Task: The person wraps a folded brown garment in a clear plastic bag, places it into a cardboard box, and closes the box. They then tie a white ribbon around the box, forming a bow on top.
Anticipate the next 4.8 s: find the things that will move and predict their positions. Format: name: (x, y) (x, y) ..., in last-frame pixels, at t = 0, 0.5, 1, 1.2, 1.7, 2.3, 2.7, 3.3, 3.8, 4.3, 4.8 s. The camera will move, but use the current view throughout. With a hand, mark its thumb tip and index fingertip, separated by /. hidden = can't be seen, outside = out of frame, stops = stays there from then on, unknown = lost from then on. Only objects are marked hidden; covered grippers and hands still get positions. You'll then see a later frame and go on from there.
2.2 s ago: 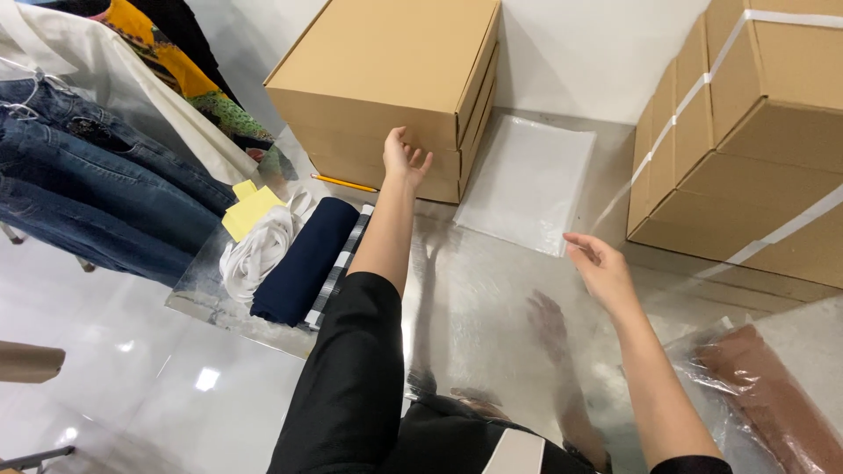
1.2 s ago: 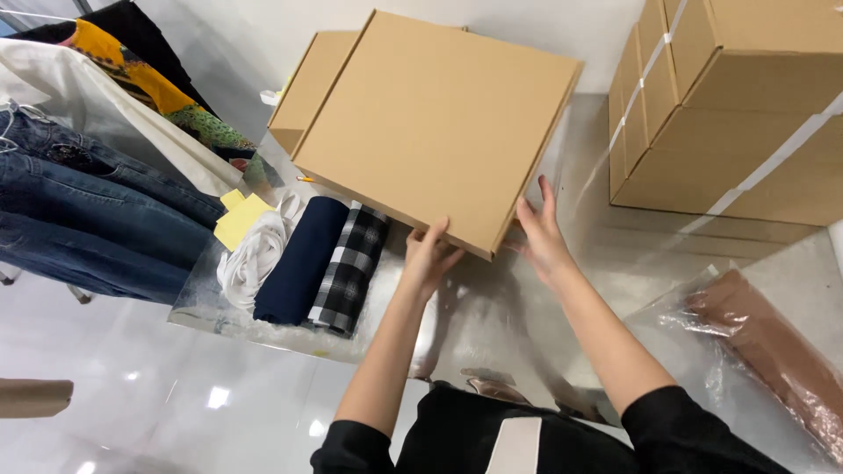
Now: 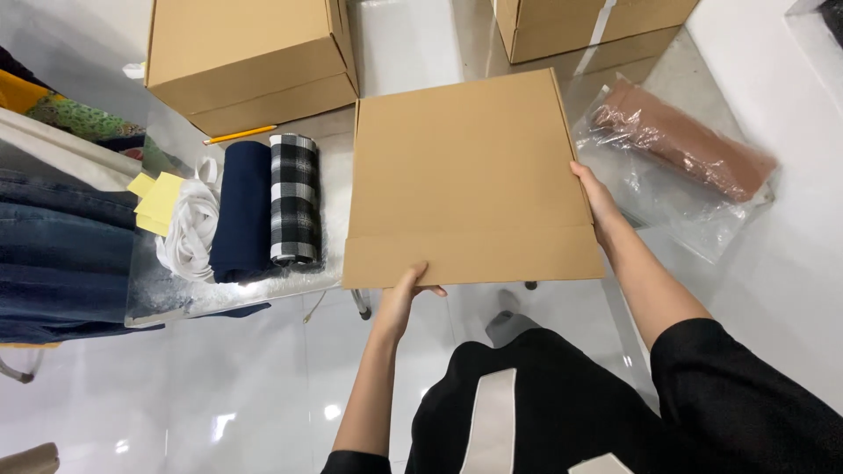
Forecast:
cardboard mailer box: (468, 178) (470, 144) (436, 96) (430, 101) (429, 83) (432, 94) stops
brown garment in clear plastic bag: (678, 147) (678, 147) (678, 147) (678, 147) (660, 158) (641, 174) (649, 173) (599, 98) (437, 178) (451, 174) (454, 172)
left hand: (427, 256)/(436, 258) (428, 95)/(400, 103) (401, 65)/(359, 39) (398, 104)/(367, 91) (490, 78)/(483, 61) (594, 109)/(566, 110) (644, 89)/(605, 110) (544, 41)/(528, 43) (372, 200)/(361, 200) (385, 194)/(369, 188) (368, 223)/(374, 217)
right hand: (567, 164)/(562, 174) (542, 162)/(540, 140) (545, 151)/(539, 125) (541, 142)/(542, 122) (728, 158)/(740, 142) (777, 196)/(763, 202) (756, 174)/(759, 188) (706, 92)/(709, 91) (499, 136)/(500, 126) (502, 142)/(509, 131) (517, 12)/(511, 4)

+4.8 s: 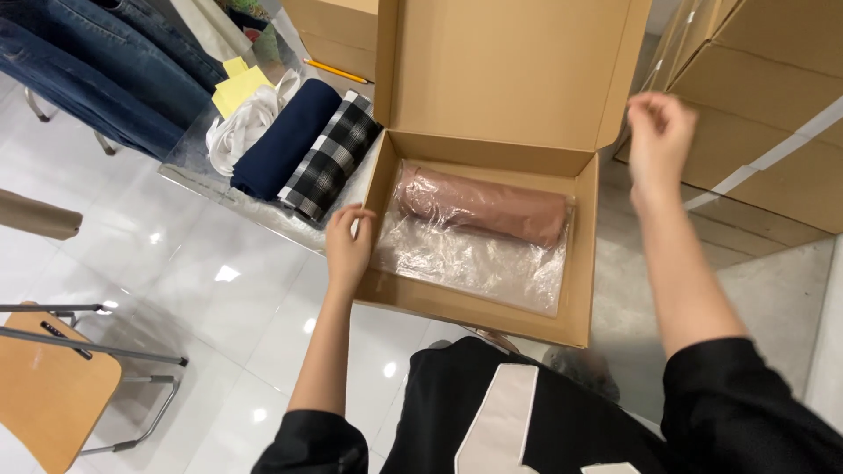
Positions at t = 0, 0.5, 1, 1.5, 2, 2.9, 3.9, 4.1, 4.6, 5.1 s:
cardboard mailer box: (490, 151) (491, 154) (494, 157) (507, 191) (487, 263) (493, 247) (513, 160) (527, 168) (523, 159) (521, 210)
left hand: (365, 220)/(374, 217) (364, 256)/(378, 242) (362, 260)/(378, 246) (356, 261)/(341, 229) (325, 318)/(290, 255) (351, 336)/(328, 283) (306, 220)/(299, 177) (280, 235)/(296, 186) (230, 189)/(294, 132) (260, 239)/(273, 190)
right hand: (633, 114)/(631, 102) (607, 66)/(602, 61) (617, 120)/(631, 105) (618, 232)/(623, 218) (616, 362)/(632, 337) (568, 381)/(611, 335) (665, 258)/(719, 212) (674, 265)/(707, 218) (737, 248)/(720, 202) (765, 327)/(746, 246)

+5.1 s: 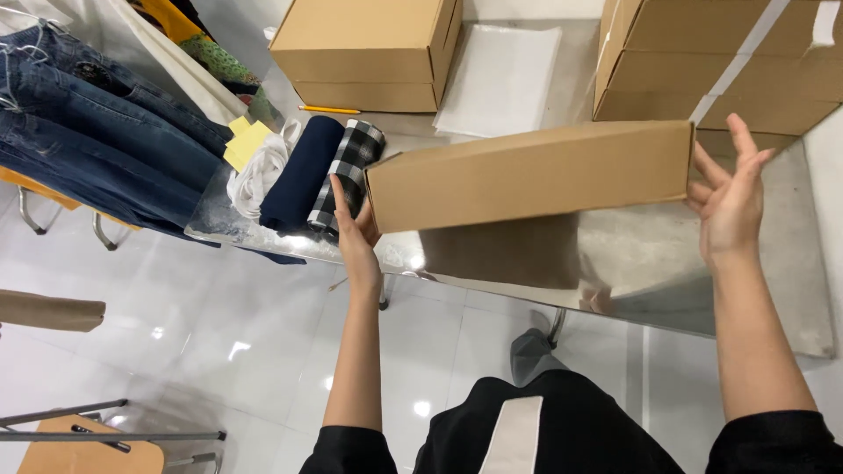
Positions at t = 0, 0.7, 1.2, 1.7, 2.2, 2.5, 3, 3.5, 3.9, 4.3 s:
white ribbon: hidden hidden hidden hidden hidden (266, 179) (238, 171) (188, 245) (200, 359) (255, 395)
left hand: (337, 209)/(329, 179) (436, 216)/(418, 192) (419, 216)/(413, 215) (323, 232)/(327, 227) (267, 205)/(269, 202) (278, 192)/(275, 198) (219, 179)/(232, 182) (139, 267)/(138, 278) (170, 425)/(164, 426) (141, 439)/(143, 411)
right hand: (773, 156)/(734, 118) (600, 211)/(616, 194) (509, 266)/(514, 212) (416, 232)/(394, 198) (322, 182)/(322, 170) (296, 188)/(288, 176) (290, 185)/(284, 172) (219, 213)/(233, 192) (212, 274)/(202, 291) (282, 348)/(292, 339)

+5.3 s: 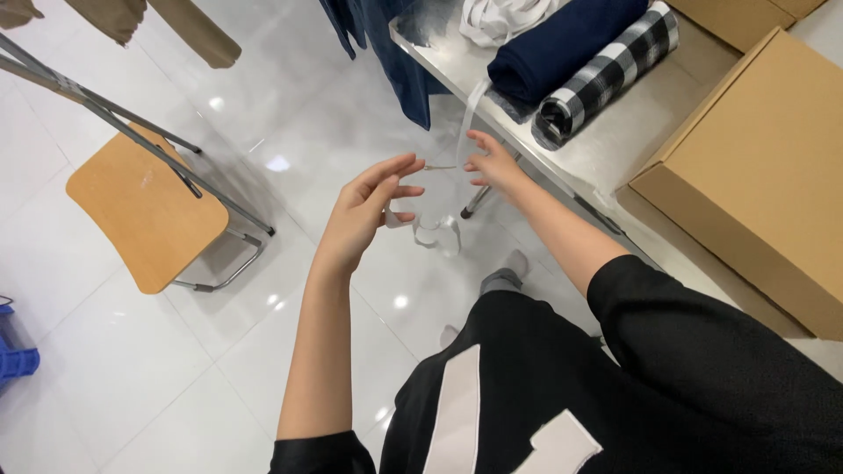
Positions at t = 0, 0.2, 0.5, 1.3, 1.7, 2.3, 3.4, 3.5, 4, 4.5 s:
white ribbon: (445, 226) (438, 211) (422, 180) (433, 209) (478, 386) outside outside (493, 466) (491, 436) (537, 405)
left hand: (396, 177)/(414, 158) (388, 158)/(410, 135) (391, 98)/(406, 89) (446, 192)/(481, 174) (492, 337)/(531, 321) (469, 340)/(512, 345) (491, 413)/(504, 409) (485, 400)/(487, 402) (469, 343)/(454, 335) (495, 290)/(474, 278)
right hand: (470, 162)/(468, 132) (466, 149)/(465, 126) (455, 115)/(460, 102) (479, 206)/(450, 192) (469, 410)/(460, 409) outside outside outside outside outside

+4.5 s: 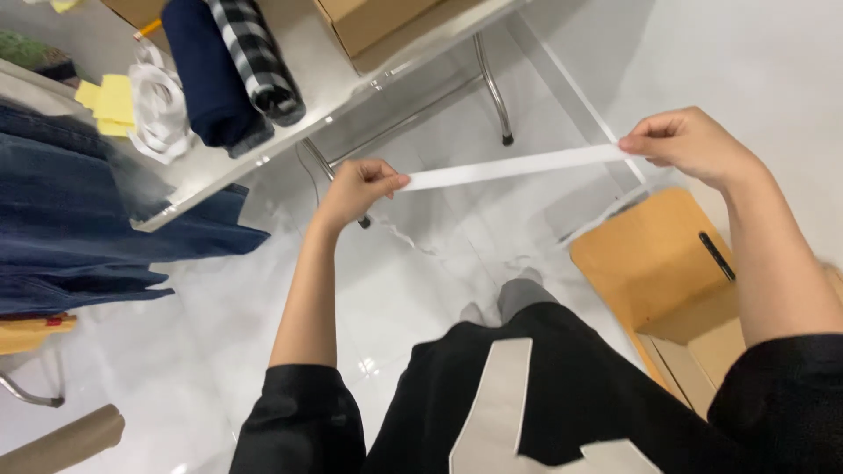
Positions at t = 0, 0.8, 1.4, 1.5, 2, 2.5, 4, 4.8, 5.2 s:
cardboard mailer box: (382, 20) (382, 20) (382, 20) (382, 20) (382, 20) (410, 1) outside outside outside
white ribbon: (514, 167) outside outside outside outside outside outside outside outside
left hand: (407, 178)/(393, 194) outside/(363, 13) outside outside (295, 1)/(302, 6) (297, 2)/(303, 7) outside outside outside
right hand: (621, 144)/(634, 160) outside outside outside outside outside outside outside outside

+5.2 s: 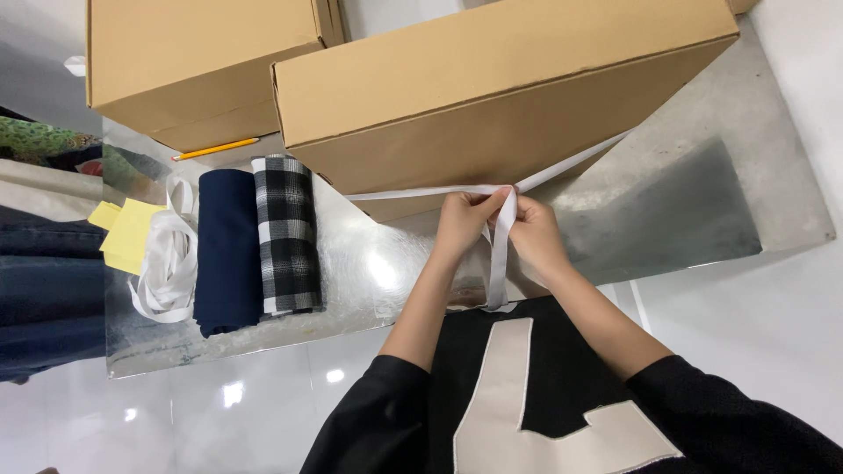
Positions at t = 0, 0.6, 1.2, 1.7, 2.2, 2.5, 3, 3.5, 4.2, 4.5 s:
white ribbon: (507, 196) (508, 191) (498, 191) (498, 195) (479, 198) (494, 209) (498, 219) (494, 208) stops
left hand: (510, 191)/(509, 200) (507, 186)/(502, 203) (498, 191)/(462, 225) (491, 192)/(469, 225) (483, 206)/(479, 210) (497, 228)/(494, 215) (485, 215)/(493, 200) (460, 221)/(470, 215) (461, 254)/(473, 256) (469, 117)/(476, 127)
right hand: (485, 210)/(484, 209) (530, 229)/(530, 230) (626, 294)/(591, 292) (607, 257)/(588, 265) (467, 210)/(469, 201) (479, 210)/(475, 205) (517, 236)/(506, 238) (530, 222)/(518, 227) (495, 204)/(500, 203) (489, 202)/(498, 206)

